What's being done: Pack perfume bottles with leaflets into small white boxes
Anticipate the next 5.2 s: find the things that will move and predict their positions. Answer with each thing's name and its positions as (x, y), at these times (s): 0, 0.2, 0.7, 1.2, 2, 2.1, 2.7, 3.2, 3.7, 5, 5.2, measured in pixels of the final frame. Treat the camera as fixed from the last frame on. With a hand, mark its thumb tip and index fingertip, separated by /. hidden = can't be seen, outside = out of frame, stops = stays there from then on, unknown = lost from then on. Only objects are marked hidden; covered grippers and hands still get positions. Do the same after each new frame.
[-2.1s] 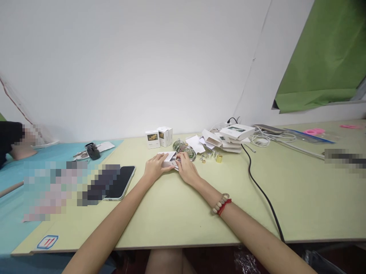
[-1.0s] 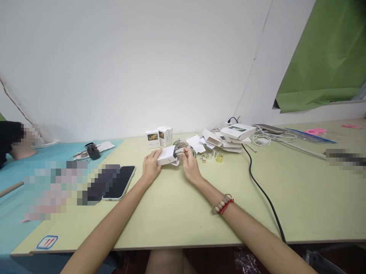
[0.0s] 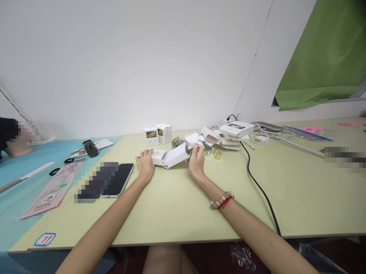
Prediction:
white product box with green picture: (156, 157) (156, 157) (155, 155) (142, 156) stops
white cardboard box insert: (176, 155) (177, 155) (177, 157) (173, 156) (174, 156) (170, 152) (169, 155) (163, 154) stops
coiled green bundle in clear wrap: (188, 148) (189, 148) (188, 148) (180, 150) (192, 153) (191, 153) (183, 161) (176, 162) stops
left hand: (148, 161)/(154, 151) (147, 161)/(151, 150) (149, 163)/(149, 144) (173, 168)/(169, 147) (167, 166)/(170, 150) (166, 162)/(163, 147) (176, 165)/(174, 159) (178, 170)/(176, 163) (175, 168)/(176, 160) (176, 164)/(177, 158) (175, 164)/(177, 158)
right hand: (196, 147)/(193, 145) (196, 146)/(193, 145) (192, 147)/(190, 144) (185, 150)/(182, 146) (204, 144)/(199, 142) (202, 145)/(197, 143) (186, 149)/(184, 146) (181, 152)/(180, 149) (180, 153)/(180, 149) (175, 156)/(173, 151) (175, 156)/(173, 150)

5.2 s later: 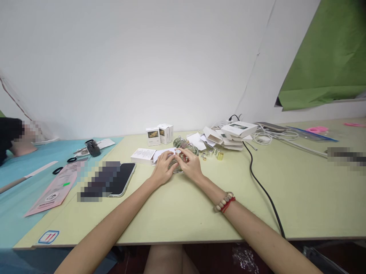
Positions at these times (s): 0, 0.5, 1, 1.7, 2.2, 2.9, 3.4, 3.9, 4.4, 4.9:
coiled green bundle in clear wrap: (176, 164) (176, 164) (178, 164) (178, 162) (178, 163) (178, 162) (179, 163) (185, 162) (184, 162) (187, 162)
left hand: (177, 164)/(179, 158) (177, 163)/(179, 157) (177, 163)/(178, 158) (180, 167)/(178, 158) (179, 167)/(178, 158) (177, 165)/(176, 157) (175, 166)/(174, 166) (178, 169)/(183, 164) (180, 173)/(183, 169) (183, 177)/(189, 166)
right hand: (177, 156)/(175, 150) (177, 155)/(175, 149) (187, 147)/(186, 144) (198, 143)/(201, 140) (226, 150)/(227, 146) (197, 153)/(196, 151) (189, 162)/(187, 162) (198, 146)/(194, 144) (201, 144)/(197, 142) (200, 145)/(197, 143)

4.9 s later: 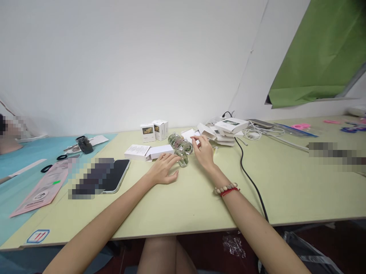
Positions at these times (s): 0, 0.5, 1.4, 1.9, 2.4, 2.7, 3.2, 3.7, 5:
coiled green bundle in clear wrap: (181, 158) (182, 157) (184, 152) stops
left hand: (177, 172)/(183, 161) (176, 173)/(179, 165) (178, 173)/(183, 158) (178, 172)/(184, 163) (176, 171)/(188, 165) (177, 170)/(186, 161) (176, 168)/(182, 159) (175, 167)/(180, 158) (171, 161)/(173, 153)
right hand: (194, 140)/(191, 138) (192, 141)/(189, 141) (197, 139)/(196, 137) (197, 138)/(197, 139) (194, 140)/(193, 143) (191, 141)/(190, 144) (202, 137)/(202, 138) (200, 141)/(201, 141) (200, 152)/(196, 149)

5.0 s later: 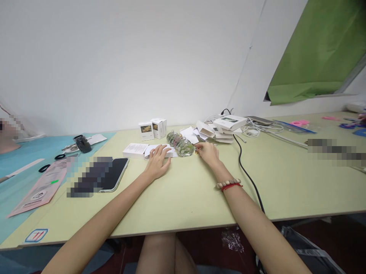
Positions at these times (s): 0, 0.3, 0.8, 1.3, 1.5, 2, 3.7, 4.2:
white product box with green picture: (136, 150) (136, 150) (136, 150) (136, 150) (136, 150) (136, 150) (144, 149) (146, 150)
white cardboard box insert: (161, 151) (161, 152) (161, 151) (162, 154) (163, 155) (170, 157) (204, 129) (210, 131)
left hand: (169, 159)/(172, 151) (169, 158)/(172, 151) (167, 158)/(167, 149) (172, 162)/(166, 150) (172, 162)/(167, 152) (174, 161)/(167, 160) (161, 154)/(158, 146) (160, 157)/(155, 147)
right hand: (199, 150)/(195, 146) (198, 151)/(195, 144) (198, 149)/(195, 144) (198, 149)/(195, 144) (198, 145)/(195, 142) (180, 149)/(180, 146) (207, 134)/(203, 138) (210, 136)/(204, 134)

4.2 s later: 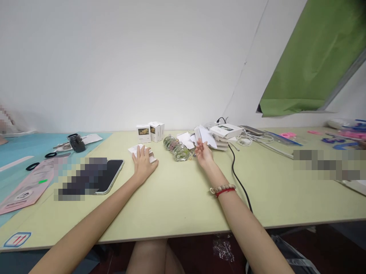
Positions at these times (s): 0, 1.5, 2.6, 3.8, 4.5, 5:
white product box with green picture: (142, 153) (164, 157) (169, 121) hidden (225, 111) (225, 111)
left hand: (156, 160)/(151, 150) (157, 164)/(161, 160) (156, 158)/(158, 150) (157, 160)/(161, 154) (158, 161)/(163, 157) (150, 150)/(145, 144)
right hand: (206, 142)/(200, 141) (166, 163)/(161, 152) (180, 119)/(184, 118) unknown

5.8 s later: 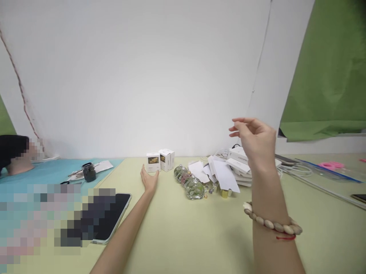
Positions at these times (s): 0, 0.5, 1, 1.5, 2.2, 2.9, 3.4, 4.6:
small white box with gold picture: (153, 162) (153, 162) (155, 162) (155, 164) (158, 186) (159, 189) (165, 194) (163, 195)
left hand: (157, 171)/(144, 165) (160, 170)/(147, 165) (158, 170)/(148, 168) (158, 172)/(152, 173) (161, 198)/(150, 201) (170, 199)/(154, 182) (174, 201)/(163, 188) (173, 200)/(164, 186)
right hand: (237, 125)/(233, 121) (234, 126)/(230, 124) (222, 127)/(219, 126) (189, 144)/(186, 144) (166, 171)/(168, 166) (160, 193)/(155, 178) (174, 170)/(166, 168) (170, 190)/(163, 186)

